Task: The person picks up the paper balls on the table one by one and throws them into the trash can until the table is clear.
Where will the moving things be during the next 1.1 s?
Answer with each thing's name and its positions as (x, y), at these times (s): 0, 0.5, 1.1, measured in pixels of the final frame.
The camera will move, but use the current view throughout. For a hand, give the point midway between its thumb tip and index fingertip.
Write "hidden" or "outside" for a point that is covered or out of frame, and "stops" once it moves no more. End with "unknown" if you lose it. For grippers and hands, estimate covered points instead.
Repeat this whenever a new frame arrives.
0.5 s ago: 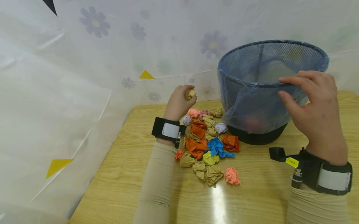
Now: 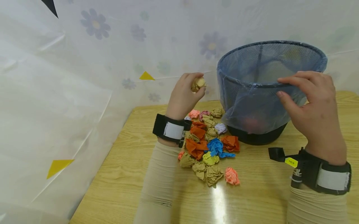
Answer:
small crumpled tan paper ball: (198, 84) (214, 67) (241, 52)
left hand: (206, 81) (222, 63) (251, 47)

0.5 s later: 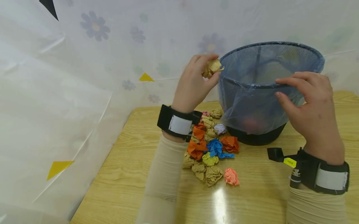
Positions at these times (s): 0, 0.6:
small crumpled tan paper ball: (213, 68) (239, 53)
left hand: (221, 65) (248, 48)

